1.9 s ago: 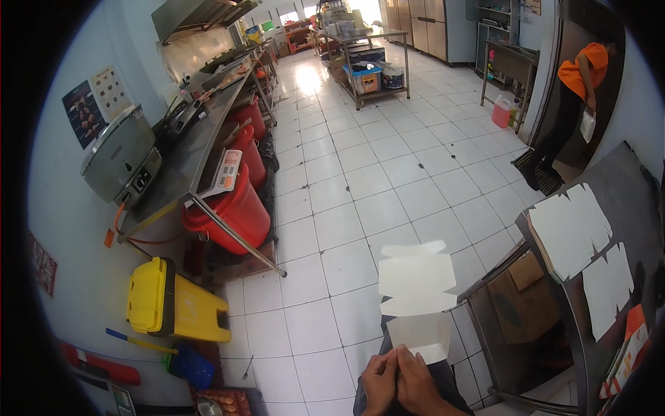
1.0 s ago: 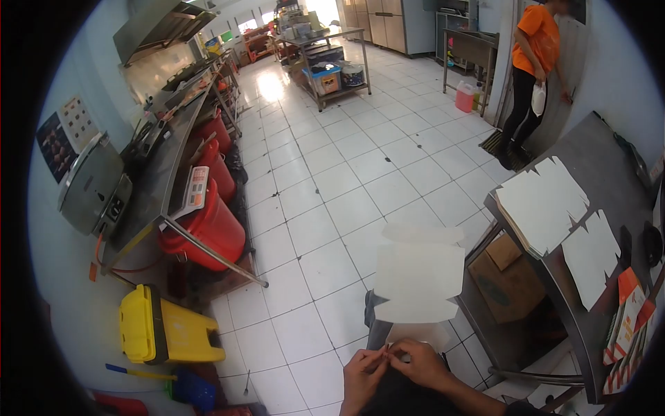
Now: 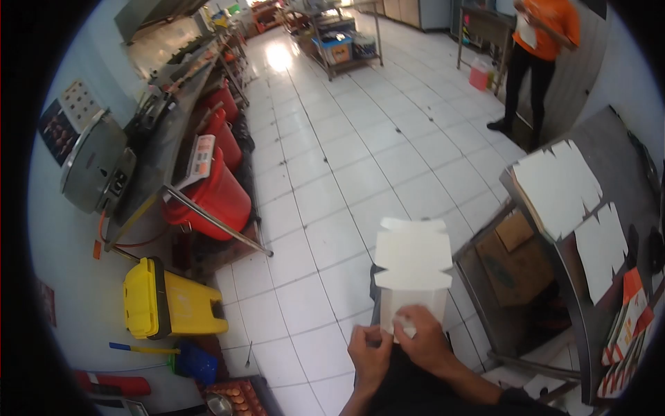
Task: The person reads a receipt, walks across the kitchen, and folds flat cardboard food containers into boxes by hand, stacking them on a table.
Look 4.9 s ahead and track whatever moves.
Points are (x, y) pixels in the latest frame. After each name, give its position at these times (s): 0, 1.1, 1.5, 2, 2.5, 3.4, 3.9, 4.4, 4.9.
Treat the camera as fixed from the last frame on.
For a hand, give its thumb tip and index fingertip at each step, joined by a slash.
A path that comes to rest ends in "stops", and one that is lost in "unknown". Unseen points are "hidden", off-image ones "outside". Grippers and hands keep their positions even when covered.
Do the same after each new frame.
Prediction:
printed cardboard food box: (414, 274) (395, 275) (397, 333) (333, 340) (343, 350) (340, 336) (417, 307) (435, 299) (437, 314)
left hand: (386, 331)/(377, 333) (380, 296)/(376, 291) (393, 316)/(386, 310) (372, 322)/(370, 309) (370, 324)/(369, 311) (392, 332)/(376, 317) (367, 318)/(357, 296) (393, 323)/(385, 309) (384, 318)/(382, 311)
right hand: (401, 324)/(407, 309) (423, 305)/(420, 289) (413, 314)/(420, 290) (385, 325)/(375, 314) (387, 317)/(385, 311) (384, 331)/(383, 314) (408, 314)/(414, 296) (407, 313)/(408, 296) (405, 318)/(407, 307)

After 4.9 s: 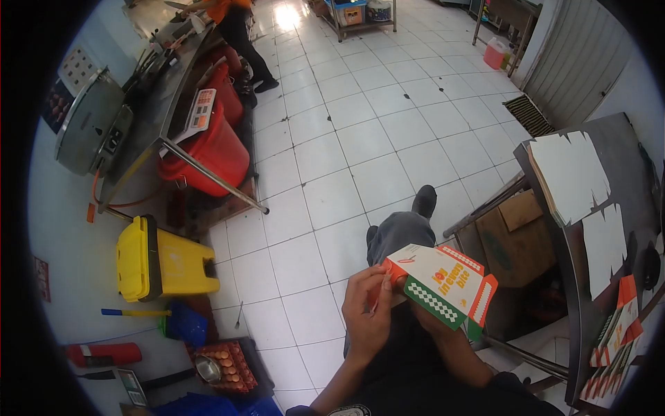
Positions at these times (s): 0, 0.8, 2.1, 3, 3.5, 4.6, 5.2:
printed cardboard food box: (442, 284) (449, 276) (444, 289) (391, 275) (394, 272) (411, 292) (404, 301)
left hand: (387, 283)/(386, 276) (388, 278)/(385, 276) (395, 294)/(385, 292) (372, 289)/(355, 272) (385, 272)/(375, 248) (395, 289)/(375, 259) (395, 263)/(387, 250)
right hand: (407, 285)/(410, 273) (403, 287)/(402, 274) (406, 290)/(406, 274) (425, 270)/(428, 252) (424, 255)/(420, 236) (421, 260)/(423, 269) (415, 262)/(420, 238)

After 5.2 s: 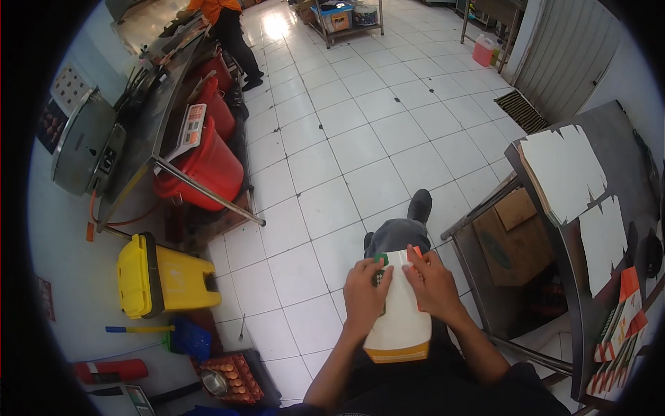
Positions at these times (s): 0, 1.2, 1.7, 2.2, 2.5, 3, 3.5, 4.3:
printed cardboard food box: (399, 310) (406, 321) (394, 335) (394, 329) (394, 329) (398, 330) (398, 331) (393, 330)
left hand: (388, 273)/(380, 260) (385, 290)/(386, 285) (386, 286)/(380, 283) (384, 292)/(384, 287) (383, 291)/(381, 283) (390, 292)/(387, 285) (390, 293)/(389, 286) (382, 292)/(384, 286)
right hand: (408, 271)/(412, 246) (423, 283)/(420, 282) (397, 300)/(393, 273) (401, 288)/(401, 282) (398, 282)/(398, 278) (397, 283)/(395, 283) (396, 286)/(396, 284) (392, 287)/(392, 281)

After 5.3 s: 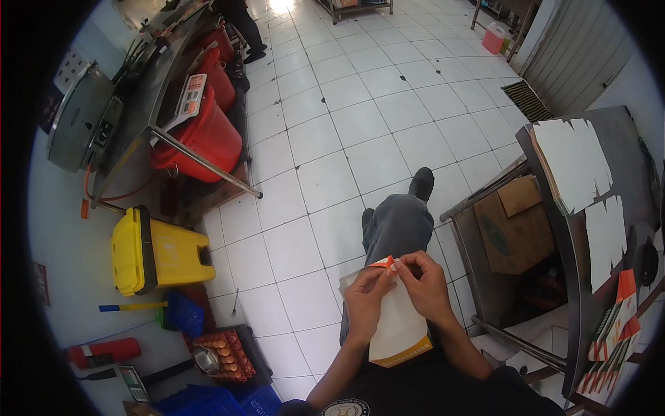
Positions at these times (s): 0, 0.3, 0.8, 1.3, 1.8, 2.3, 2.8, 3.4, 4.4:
printed cardboard food box: (396, 314) (395, 315) (396, 318) (396, 321) (391, 295) (406, 304) (407, 309) (412, 305) (412, 296)
left hand: (388, 272)/(391, 271) (387, 271)/(389, 269) (383, 275)/(383, 270) (387, 275)/(386, 267) (358, 272)/(351, 256) (382, 281)/(378, 274) (387, 285)/(387, 283) (394, 286)/(393, 277) (397, 286)/(385, 287)
right hand: (397, 265)/(398, 267) (394, 267)/(395, 268) (391, 270)/(393, 271) (394, 281)/(394, 272) (414, 263)/(421, 263) (393, 280)/(393, 276) (397, 286)/(394, 282) (401, 282)/(398, 274) (395, 282)/(392, 280)

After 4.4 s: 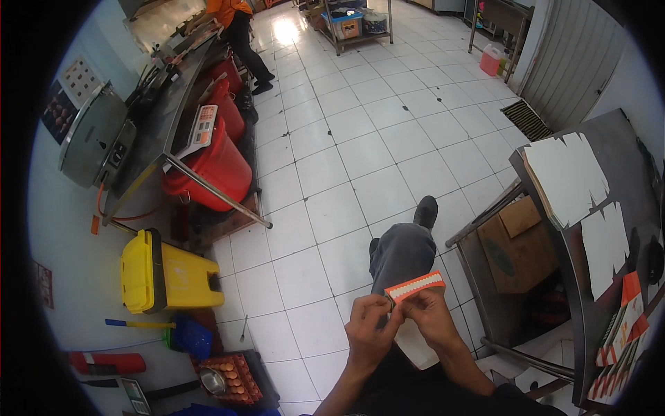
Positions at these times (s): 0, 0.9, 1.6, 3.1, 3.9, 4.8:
printed cardboard food box: (414, 315) (400, 339) (421, 321) (630, 319) (617, 319) (618, 321)
left hand: (399, 307)/(388, 307) (361, 296)/(360, 303) (395, 323)/(395, 308) (442, 301)/(444, 292) (438, 300)/(439, 294) (437, 301)/(437, 295)
right hand: (398, 303)/(395, 301) (415, 292)/(402, 296) (462, 264)/(441, 276) (633, 312)/(645, 317) (600, 327)/(621, 329) (588, 355)/(610, 345)

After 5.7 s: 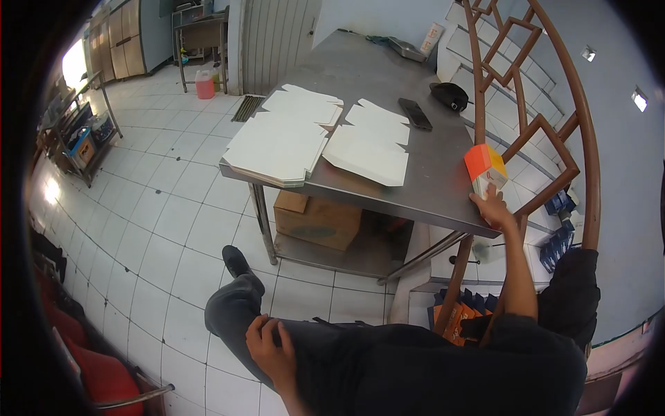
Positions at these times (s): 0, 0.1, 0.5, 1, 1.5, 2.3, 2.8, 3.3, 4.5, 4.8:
flat white cardboard box blank: (369, 144) (369, 144) (369, 144) (369, 144) (349, 119) (224, 323) (212, 316) (225, 314) (218, 322) (214, 322)
stack of folded orange and white boxes: (488, 188) (487, 189) (487, 185) (464, 182) stops
left hand: (279, 327)/(274, 323) (279, 327)/(274, 324) (278, 330)/(273, 326) (279, 330)/(275, 326) (269, 332)/(260, 322) (257, 355)/(217, 355) (255, 357)/(227, 348) (256, 365)/(251, 369) (266, 338)/(255, 331) (269, 340)/(253, 328)
right hand: (472, 194)/(491, 184) (470, 197)/(490, 186) (486, 175)/(496, 176) (431, 160)/(439, 141) (381, 210)/(355, 191) (260, 344)/(263, 337) (256, 339)/(247, 326) (277, 343)/(272, 324) (256, 323)/(257, 322) (255, 328)/(255, 326)

